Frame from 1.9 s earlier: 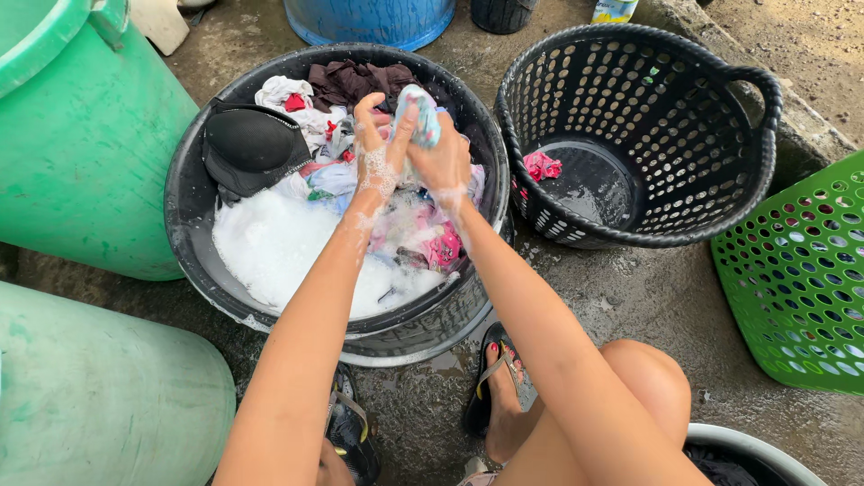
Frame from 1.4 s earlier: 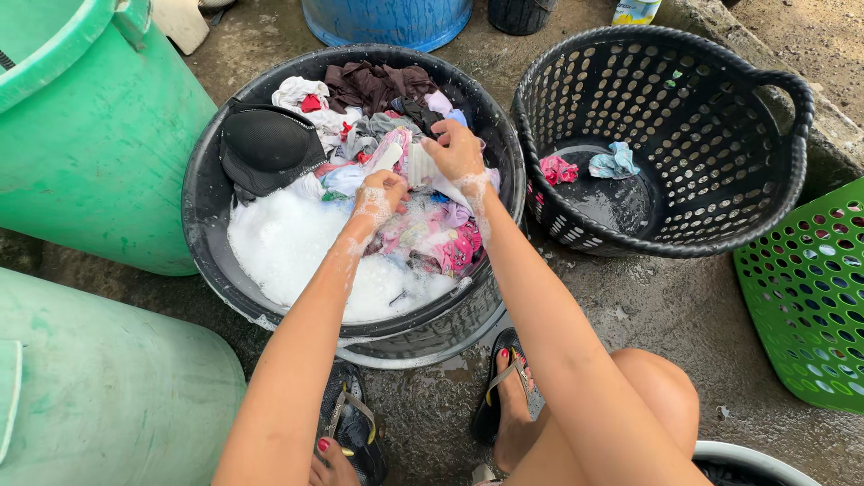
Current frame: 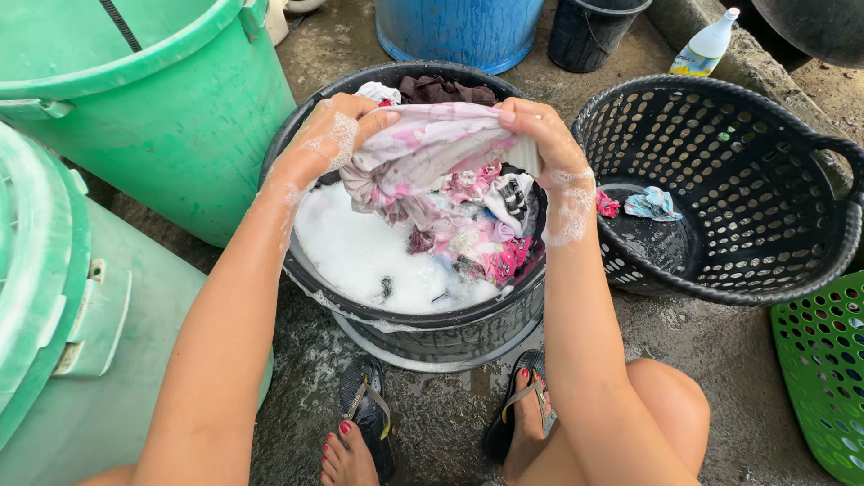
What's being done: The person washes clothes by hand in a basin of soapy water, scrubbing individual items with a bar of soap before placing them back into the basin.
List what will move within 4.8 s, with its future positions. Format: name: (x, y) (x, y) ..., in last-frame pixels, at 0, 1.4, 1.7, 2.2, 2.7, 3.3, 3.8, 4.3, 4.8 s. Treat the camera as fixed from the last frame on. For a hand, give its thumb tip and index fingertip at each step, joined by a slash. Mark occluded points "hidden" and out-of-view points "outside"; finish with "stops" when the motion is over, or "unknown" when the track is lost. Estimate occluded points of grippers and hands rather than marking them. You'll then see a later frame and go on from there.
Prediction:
white and pink floral garment: (421, 151) (381, 208) (366, 164) (408, 182) (423, 226) (362, 218) (348, 198) (400, 193) (452, 211)
ridged white soap bar: (524, 155) (462, 210) (473, 209) (491, 208) (511, 206) hidden hidden (401, 192) (538, 175)
left hand: (393, 117)/(374, 123) (347, 179)/(370, 173) (341, 144)/(377, 134) (364, 160)/(386, 136) (426, 199)/(450, 186) (402, 243)/(417, 242) (345, 194)/(371, 187) (385, 175)/(418, 171) (353, 183)/(376, 178)
right hand: (506, 114)/(503, 129) (408, 187)/(425, 182) (416, 190)/(410, 170) (483, 157)/(484, 148) (469, 177)/(468, 178) (394, 214)/(387, 204) (361, 209)/(358, 204) (398, 197)/(404, 176) (523, 138)/(530, 152)

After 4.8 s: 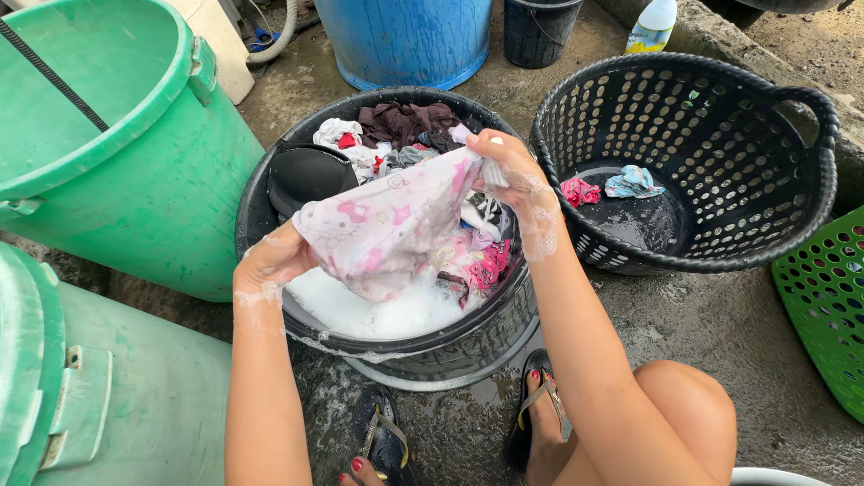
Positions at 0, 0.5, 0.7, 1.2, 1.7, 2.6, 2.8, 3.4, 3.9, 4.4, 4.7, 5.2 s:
white and pink floral garment: (387, 225) (387, 221) (350, 220) (397, 244) (371, 241) (377, 258) (378, 263) (409, 240) (393, 252) (440, 194) (407, 192) (384, 191)
ridged white soap bar: (494, 171) (407, 205) (364, 233) (330, 244) (396, 205) (386, 216) (384, 219) (397, 211) (408, 205) (425, 206) (436, 206) (456, 207)
left hand: (316, 212)/(340, 204) (385, 214)/(393, 217) (345, 210)/(375, 210) (370, 225)/(392, 211) (374, 192)/(399, 184) (374, 224)/(379, 219) (383, 225)/(395, 225) (419, 223)/(414, 205) (397, 218)/(416, 211) (459, 168)/(461, 187) (436, 198)/(424, 188) (388, 191)/(407, 190)
right hand: (471, 138)/(482, 150) (386, 205)/(386, 193) (368, 226)/(373, 212) (324, 249)/(331, 239) (396, 216)/(392, 197) (368, 240)/(371, 228) (377, 220)/(375, 207) (411, 213)/(414, 211) (404, 212)/(406, 202) (473, 192)/(457, 185) (437, 183)/(427, 175) (428, 169)/(417, 164)

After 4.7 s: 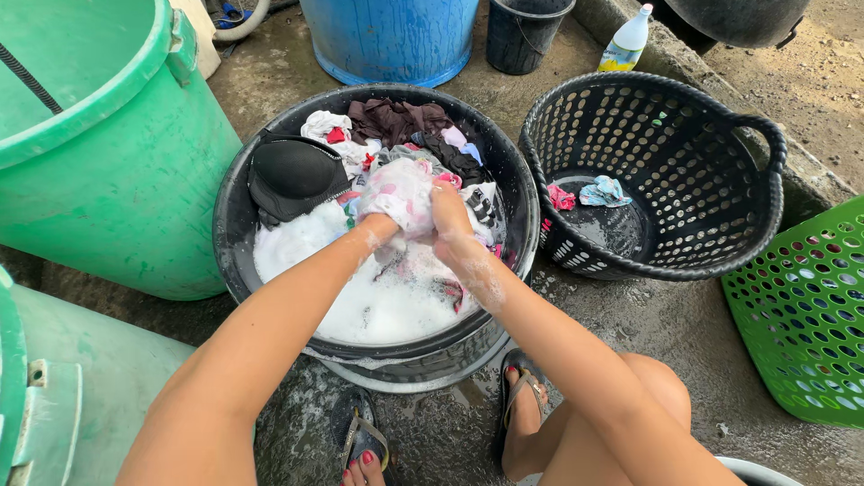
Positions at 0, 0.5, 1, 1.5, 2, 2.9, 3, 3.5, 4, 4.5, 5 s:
white and pink floral garment: (401, 197) (382, 195) (319, 272) (332, 258) (378, 272) (343, 257) (357, 264) (329, 263) (338, 243) (331, 241) (338, 251)
ridged white soap bar: (442, 216) (463, 218) (425, 180) stops
left hand: (433, 206)/(419, 194) (388, 196)/(405, 196) (334, 240)/(356, 226) (339, 232)/(363, 229) (363, 237)/(377, 252) (335, 227)/(349, 224) (347, 222)/(357, 227) (297, 186)/(305, 211) (311, 210)/(335, 202) (329, 219)/(337, 234) (310, 191)/(315, 210)
right hand: (433, 190)/(422, 182) (434, 176)/(417, 170) (273, 277)/(297, 285) (315, 242)/(324, 253) (325, 212)/(363, 233) (311, 199)/(326, 214) (318, 190)/(337, 215) (307, 238)/(322, 220) (347, 184)/(343, 222) (277, 266)/(305, 280) (336, 255)/(356, 248)

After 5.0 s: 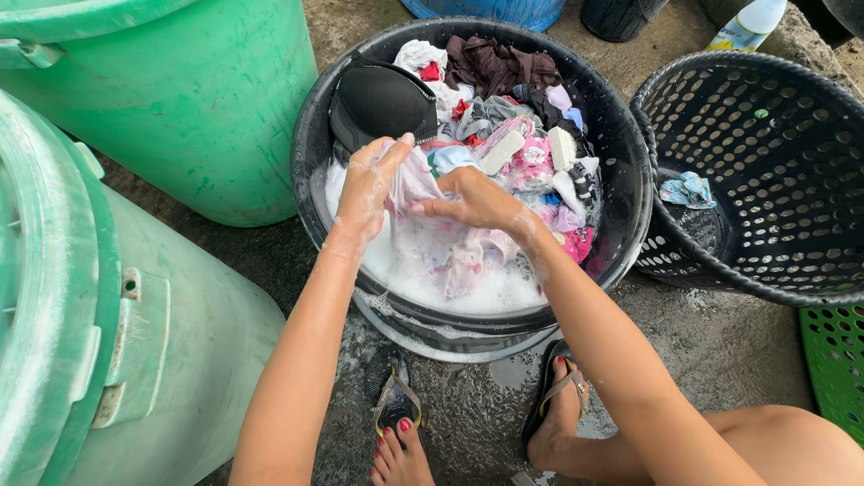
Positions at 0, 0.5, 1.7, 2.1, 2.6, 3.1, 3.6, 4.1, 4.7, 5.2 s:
white and pink floral garment: (421, 209) (408, 208) (418, 151) (404, 183) (407, 202) (412, 213) (394, 217) (425, 193) (453, 186) (490, 155)
left hand: (406, 137)/(405, 160) (415, 153)/(438, 153) (374, 90)/(418, 90) (295, 127)/(379, 121) (371, 186)/(410, 172) (384, 172)/(409, 176) (422, 234)/(403, 226) (376, 170)/(390, 180) (393, 197)/(361, 203) (471, 225)/(453, 198)
right hand: (418, 213)/(435, 209) (413, 172)/(398, 203) (492, 147)/(471, 158) (476, 201)/(464, 192) (373, 191)/(381, 202) (405, 139)/(427, 162) (428, 254)/(440, 242) (455, 152)/(441, 174) (531, 122)/(519, 146) (535, 67)/(540, 99)

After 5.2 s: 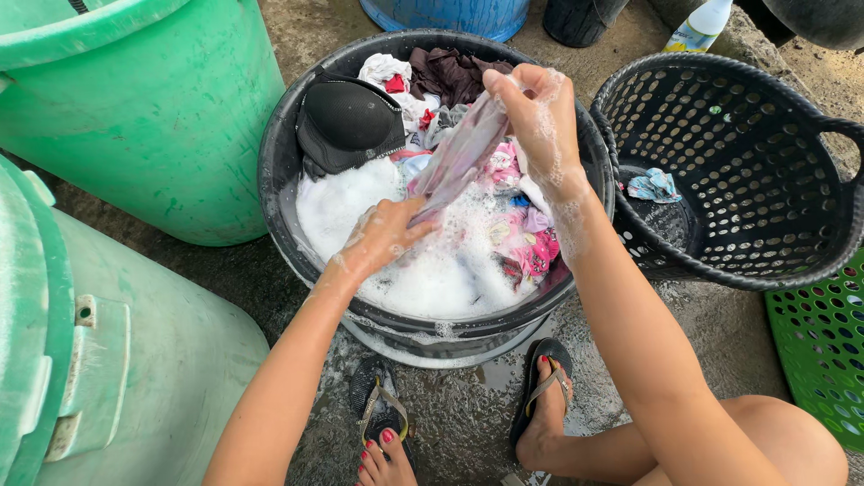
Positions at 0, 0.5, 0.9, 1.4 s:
white and pink floral garment: (456, 159) (397, 185) (375, 222) (385, 224)
left hand: (443, 230)/(424, 203) (326, 115)/(351, 122) (369, 192)/(387, 191) (355, 170)/(377, 177)
right hand: (493, 73)/(501, 103) (477, 207)/(469, 173) (356, 197)/(368, 227) (370, 147)/(379, 179)

